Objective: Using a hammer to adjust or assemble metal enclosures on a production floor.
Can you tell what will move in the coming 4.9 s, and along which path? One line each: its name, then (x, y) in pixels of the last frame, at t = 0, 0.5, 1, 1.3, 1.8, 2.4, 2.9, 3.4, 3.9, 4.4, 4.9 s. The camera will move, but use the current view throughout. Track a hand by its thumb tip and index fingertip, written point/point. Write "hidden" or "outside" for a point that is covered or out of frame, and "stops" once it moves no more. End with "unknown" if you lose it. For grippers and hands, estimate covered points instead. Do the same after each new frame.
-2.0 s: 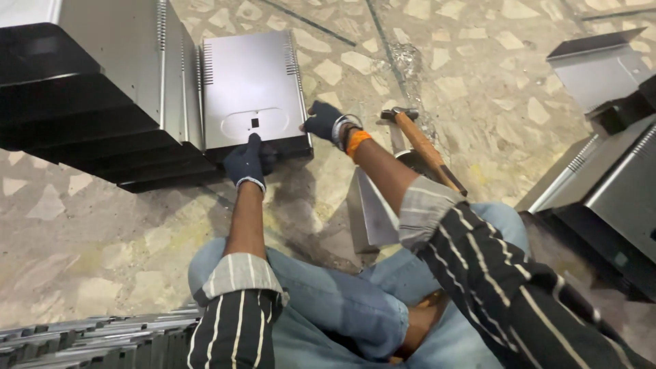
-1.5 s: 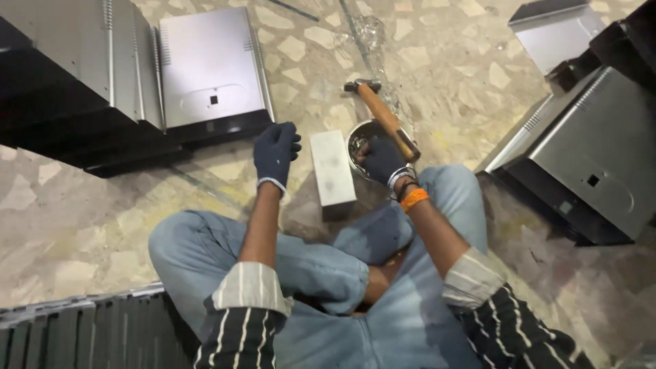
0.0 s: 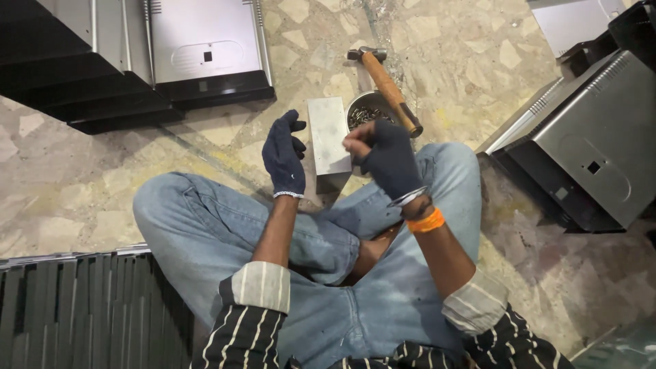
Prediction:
silver vented metal cover: (602, 138) (602, 138) (602, 138) (602, 138) (602, 138) (602, 138) outside outside outside (497, 105) (353, 101)
left hand: (280, 124)/(294, 114) (290, 128)/(299, 116) (292, 127)/(302, 118) (293, 124)/(302, 118) (294, 123)/(303, 118) (379, 115)/(386, 99) (549, 211)/(548, 201) (528, 159)/(519, 173) (565, 162)/(566, 131) (350, 112)/(353, 74) (292, 127)/(286, 113)
right hand: (349, 143)/(352, 142) (334, 165)/(323, 152) (350, 146)/(356, 140) (347, 133)/(344, 123) (348, 134)/(345, 116) (472, 131)/(477, 124) (583, 174)/(566, 177) (576, 231)/(564, 239) (536, 228)/(524, 229) (528, 128)/(503, 99) (393, 136)/(409, 103)

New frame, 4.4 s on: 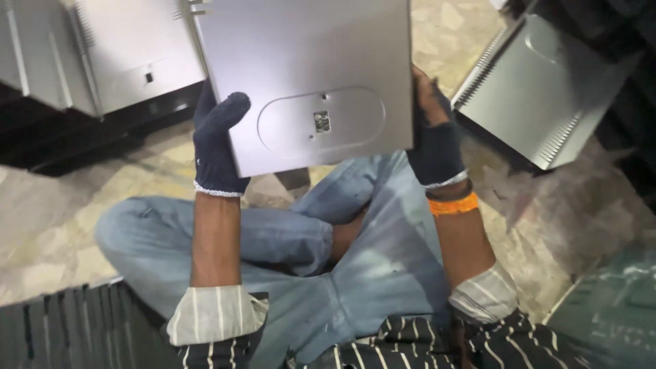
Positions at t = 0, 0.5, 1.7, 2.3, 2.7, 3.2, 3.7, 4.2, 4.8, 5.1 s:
silver vented metal cover: (311, 67) (249, 92) (250, 94) (250, 92) (249, 91) (248, 92) (248, 93) (248, 92) (251, 93) (249, 87)
left hand: (242, 104)/(243, 64) (212, 131)/(207, 117) (217, 136)/(212, 121) (216, 134)/(213, 120) (216, 135)/(214, 121) (216, 135)/(212, 122) (217, 135)/(212, 122) (218, 135)/(212, 121) (218, 136)/(217, 124) (215, 132)/(213, 120)
right hand: (424, 86)/(402, 61) (314, 119)/(325, 83) (313, 123)/(321, 95) (312, 120)/(321, 90) (312, 120)/(320, 91) (311, 119)/(318, 90) (312, 118)/(318, 90) (312, 118)/(317, 91) (322, 78)/(330, 67) (317, 76)/(329, 69)

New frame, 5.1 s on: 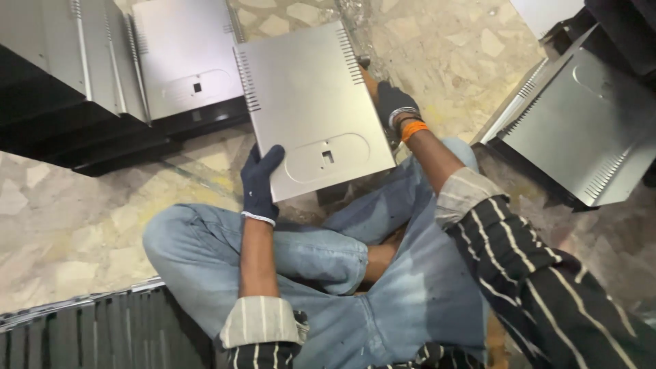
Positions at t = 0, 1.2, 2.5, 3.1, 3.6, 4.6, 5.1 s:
silver vented metal cover: (312, 108) (319, 117) (315, 120) stops
wooden-handled hammer: (371, 82) (371, 195) (539, 150) (503, 135) (390, 182) (424, 156) (383, 189)
left hand: (277, 149)/(273, 136) (286, 156)/(282, 141) stops
right hand: (370, 98)/(381, 92) (374, 232)/(388, 210) (402, 199)/(432, 164) (406, 185)/(433, 166) (374, 215)/(392, 195) (401, 166)/(422, 161) (372, 203)/(389, 194)

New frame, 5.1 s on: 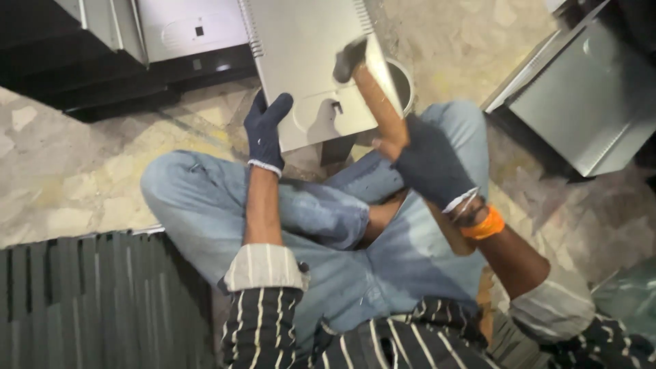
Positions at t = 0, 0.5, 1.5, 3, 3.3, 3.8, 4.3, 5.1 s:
silver vented metal cover: (318, 57) (327, 47) (301, 6) outside outside outside stops
wooden-handled hammer: (390, 123) (391, 119) hidden (385, 39) stops
left hand: (288, 93)/(281, 80) (290, 94)/(283, 79) (262, 92)/(264, 82) (215, 52)/(204, 33) (209, 56)/(201, 36) (265, 67)/(264, 52) (301, 102)/(300, 87) (299, 94)/(302, 83)
right hand: (376, 141)/(394, 134) (375, 138)/(393, 141) (401, 19)/(373, 33) (269, 5)/outside outside (365, 94)/(366, 92) (376, 95)/(383, 77) (358, 86)/(364, 69)

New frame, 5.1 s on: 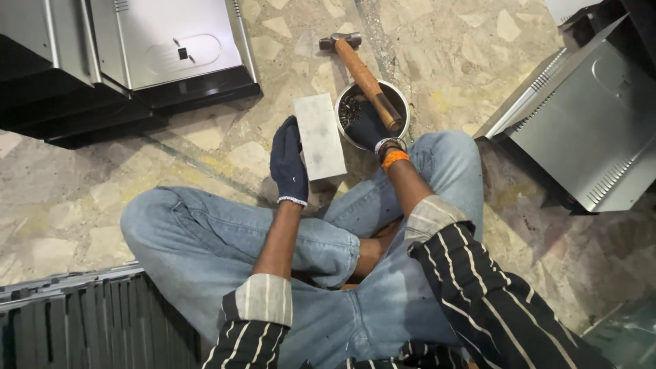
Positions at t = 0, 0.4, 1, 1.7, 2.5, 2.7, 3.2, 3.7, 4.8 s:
left hand: (288, 132)/(291, 120) (289, 134)/(294, 124) (289, 132)/(294, 124) (287, 133)/(290, 124) (283, 131)/(285, 123) (284, 131)/(285, 124) (285, 132)/(285, 123) (284, 131)/(284, 121) (272, 124)/(254, 109)
right hand: (349, 117)/(354, 101) (352, 116)/(360, 98) (364, 116)/(360, 115) (353, 108)/(349, 104) (325, 165)/(316, 162) (324, 164)/(311, 157) (321, 141)/(334, 137) (333, 133)/(328, 128) (393, 125)/(394, 118)

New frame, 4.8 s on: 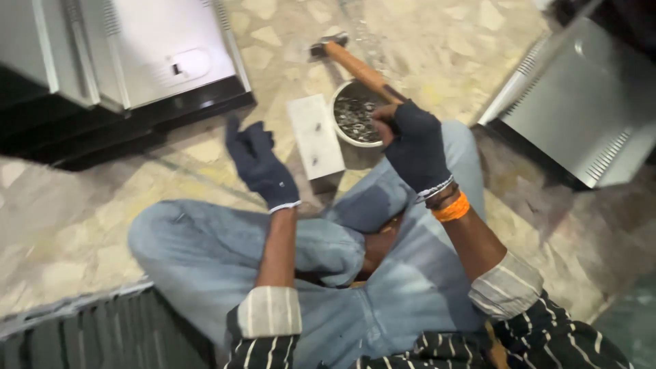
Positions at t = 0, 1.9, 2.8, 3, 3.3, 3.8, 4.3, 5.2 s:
silver vented metal cover: (582, 103) (618, 102) (290, 97) (286, 103) (288, 103) (289, 105) (288, 106) (289, 100)
left hand: (260, 131)/(241, 118) (514, 117)/(534, 63) (233, 123)/(241, 108) (238, 134)/(242, 117) (243, 135)/(242, 117) (244, 136)/(242, 118) stops

